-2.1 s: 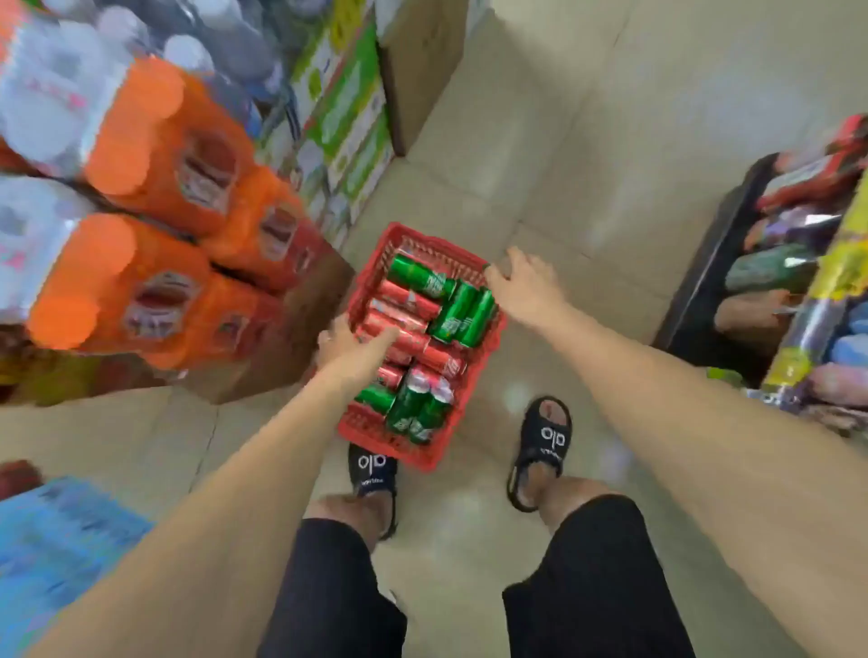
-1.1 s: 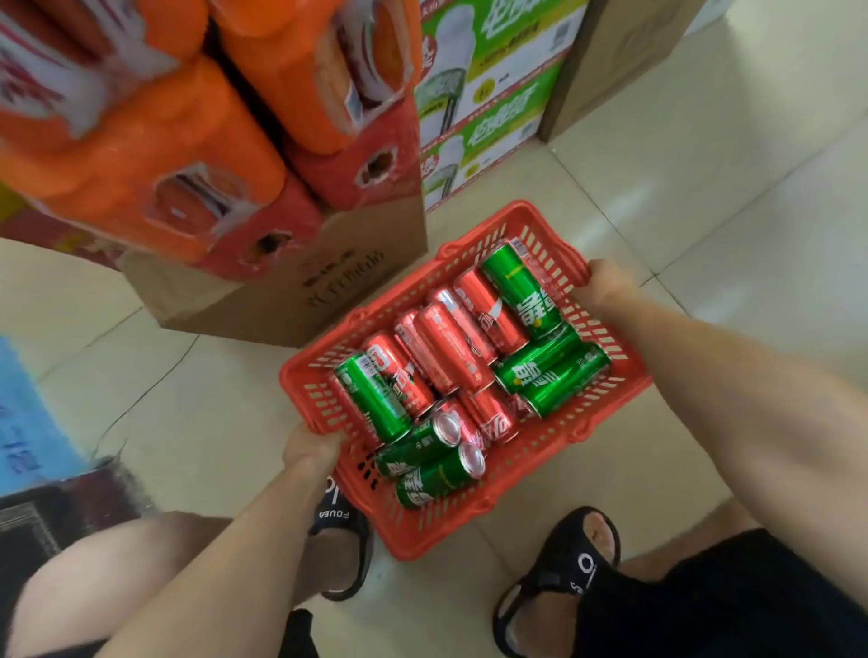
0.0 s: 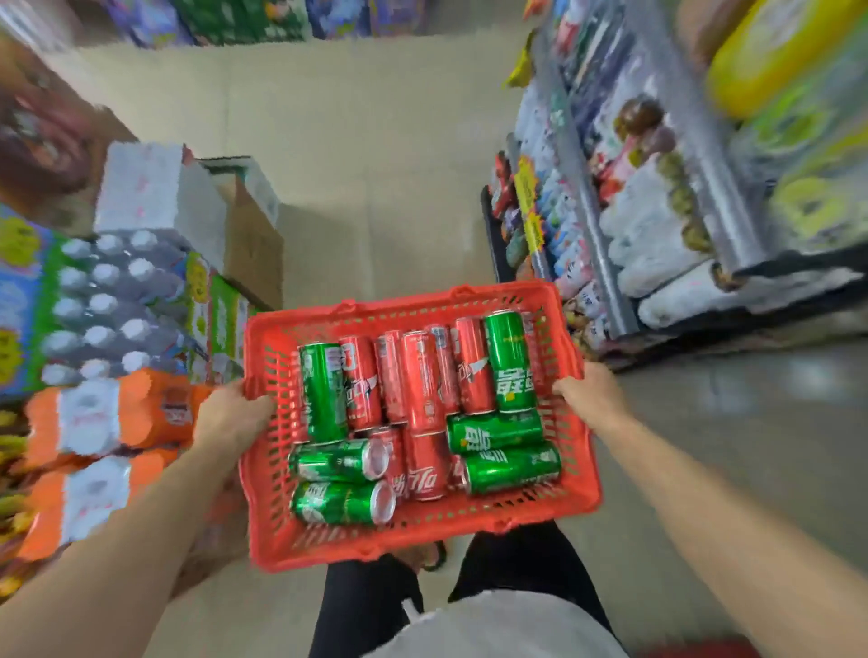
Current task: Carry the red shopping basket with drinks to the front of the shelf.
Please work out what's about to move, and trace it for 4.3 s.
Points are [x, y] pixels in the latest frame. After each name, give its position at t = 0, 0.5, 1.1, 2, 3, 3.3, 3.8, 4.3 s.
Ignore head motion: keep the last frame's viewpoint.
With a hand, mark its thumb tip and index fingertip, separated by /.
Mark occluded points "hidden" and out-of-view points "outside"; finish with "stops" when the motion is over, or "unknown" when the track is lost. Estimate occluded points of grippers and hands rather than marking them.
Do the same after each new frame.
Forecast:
red shopping basket: [418, 423] [605, 527] outside outside outside outside outside outside
left hand: [278, 399]/[270, 401] [467, 404]/[456, 387] outside outside outside outside outside outside
right hand: [557, 388]/[557, 388] [779, 587]/[769, 575] outside outside outside outside outside outside

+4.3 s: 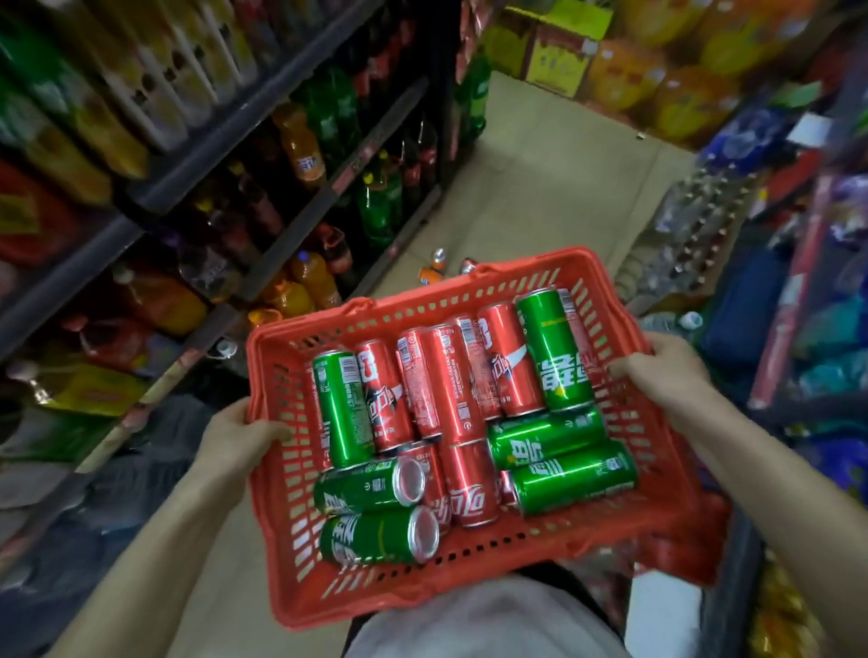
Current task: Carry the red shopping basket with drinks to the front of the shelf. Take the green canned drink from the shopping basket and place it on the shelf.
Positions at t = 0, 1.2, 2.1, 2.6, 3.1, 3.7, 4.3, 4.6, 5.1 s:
red shopping basket: [464, 431] [429, 313] [417, 312] stops
green Sprite can: [553, 349] [553, 349] [553, 349] [553, 349] [553, 349] [420, 275] [417, 267] [418, 266] [418, 258]
green Sprite can: [547, 436] [547, 436] [547, 436] [547, 436] [547, 436] [547, 436] [547, 436] [439, 295] [436, 292]
left hand: [289, 436]/[292, 411] [376, 371]/[371, 360] [372, 364]/[366, 361] [368, 359]/[365, 354] [399, 312]/[381, 303] [438, 305]/[426, 300] [441, 300]/[421, 298] [442, 302]/[420, 297] [438, 285]/[426, 295]
right hand: [608, 371]/[608, 362] [454, 270]/[451, 268] [435, 272]/[434, 270] [437, 270]/[434, 269] [417, 276]/[415, 266] [420, 281]/[415, 277] [416, 272]/[412, 271] [417, 271]/[413, 269] [417, 263]/[413, 264]

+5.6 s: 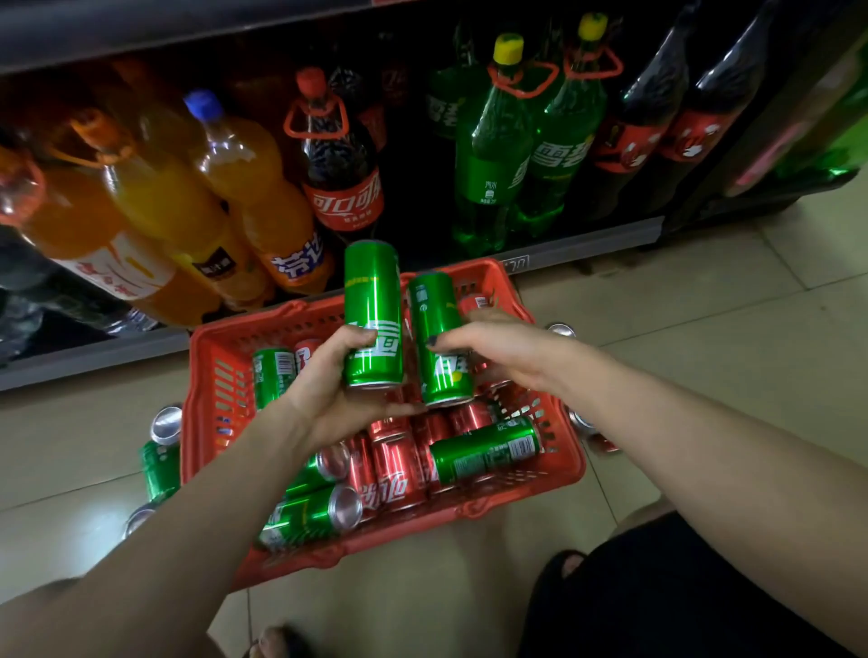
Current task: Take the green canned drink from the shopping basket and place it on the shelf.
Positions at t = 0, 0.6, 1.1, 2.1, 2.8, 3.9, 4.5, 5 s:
green Sprite can: [439, 339] [415, 372] [405, 364] hidden hidden hidden hidden hidden
green Sprite can: [373, 313] [386, 329] [373, 325] hidden hidden hidden hidden hidden
green Sprite can: [484, 450] [477, 429] [452, 424] hidden hidden hidden hidden hidden
left hand: [388, 341]/[420, 330] [397, 370]/[427, 349] [389, 362]/[413, 343] unknown
right hand: [426, 349]/[428, 339] [467, 417]/[428, 357] [478, 445]/[458, 391] unknown

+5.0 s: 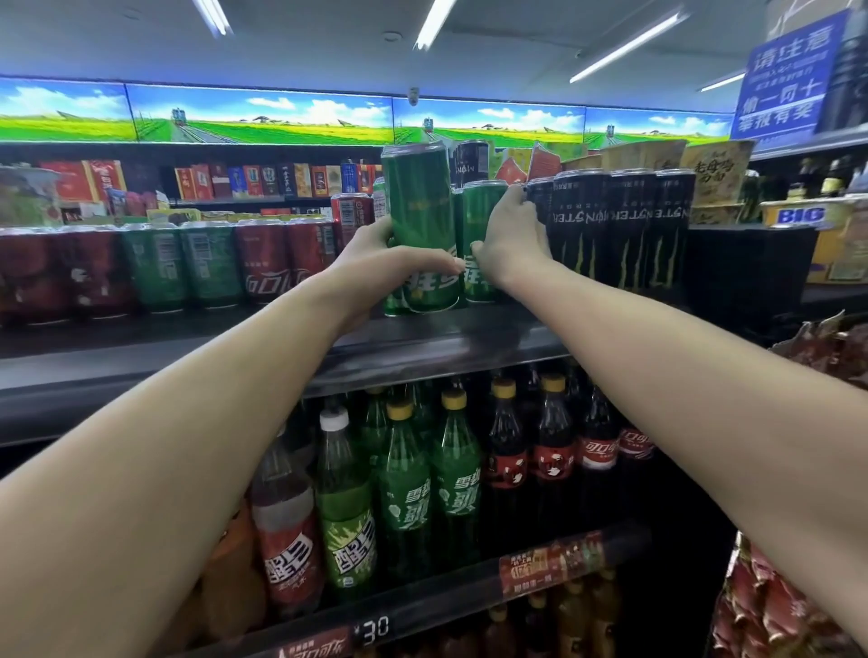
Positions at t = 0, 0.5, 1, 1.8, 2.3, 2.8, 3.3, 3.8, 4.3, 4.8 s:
green Sprite can: [391, 265] [386, 244] [391, 239] [406, 243] [441, 241] [441, 241] [447, 243] hidden hidden hidden
green Sprite can: [422, 227] [428, 235] [437, 240] [491, 241] [508, 237] [499, 238] [505, 240] hidden hidden hidden
left hand: [466, 270]/[441, 240] [467, 284]/[445, 257] [471, 282]/[457, 254] [418, 260]/[376, 264] [452, 264]/[430, 275] [451, 261]/[429, 269] [443, 248]/[422, 234] outside outside outside
right hand: [485, 243]/[512, 200] [505, 256]/[497, 255] [420, 238]/[440, 187] [472, 228]/[538, 170] [524, 244]/[547, 169] [511, 255]/[531, 173] [507, 228]/[531, 184] outside outside outside

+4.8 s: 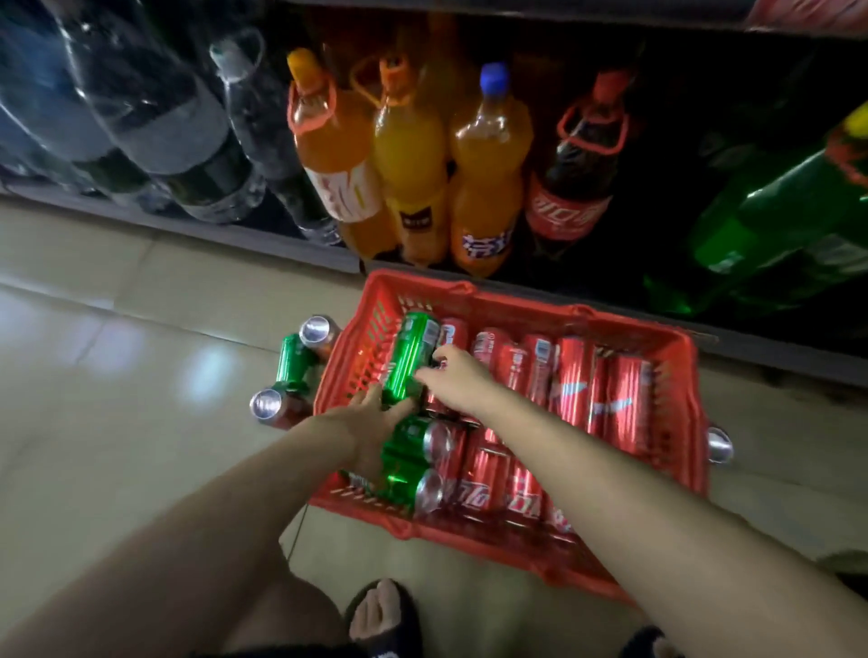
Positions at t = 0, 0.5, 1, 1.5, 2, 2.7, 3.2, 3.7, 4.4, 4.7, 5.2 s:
green Sprite can: [411, 357] [398, 356] [438, 342] [468, 359] [522, 335] hidden hidden hidden hidden hidden hidden
green Sprite can: [414, 438] [414, 438] [413, 436] [411, 428] [419, 372] hidden hidden hidden hidden hidden hidden
green Sprite can: [400, 483] [400, 483] [401, 477] [413, 477] [429, 428] hidden hidden hidden hidden hidden hidden
left hand: [381, 484]/[413, 396] [385, 495]/[417, 398] [391, 492]/[441, 397] [403, 502]/[455, 447] [435, 460]/[443, 404] unknown
right hand: [415, 372]/[428, 359] [385, 334]/[408, 345] [419, 326]/[449, 325] [444, 343]/[467, 339] [498, 317]/[518, 306] unknown

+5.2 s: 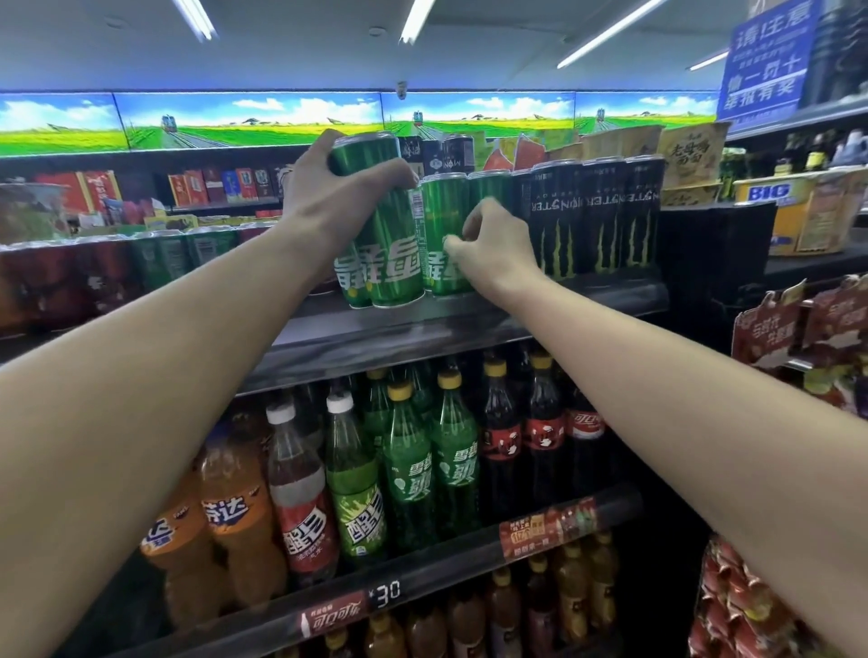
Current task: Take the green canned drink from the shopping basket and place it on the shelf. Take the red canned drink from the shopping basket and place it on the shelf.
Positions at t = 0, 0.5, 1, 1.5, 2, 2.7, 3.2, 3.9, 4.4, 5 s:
green Sprite can: [351, 255] [404, 251] [418, 245] [435, 239] [444, 236] [462, 235] hidden hidden hidden hidden
green Sprite can: [381, 220] [439, 211] [495, 213] [498, 232] [505, 230] [514, 231] hidden hidden hidden hidden
left hand: [417, 170]/[369, 158] [488, 144]/[424, 145] [447, 135]/[422, 158] [441, 221]/[414, 166] [461, 253]/[422, 239] [477, 264]/[431, 239] [382, 645]/[376, 597] outside outside outside
right hand: [451, 239]/[466, 237] [429, 243]/[451, 183] [483, 239]/[513, 201] [486, 252]/[527, 209] [508, 249]/[541, 211] [518, 264]/[540, 235] [414, 583]/[427, 568] outside outside outside

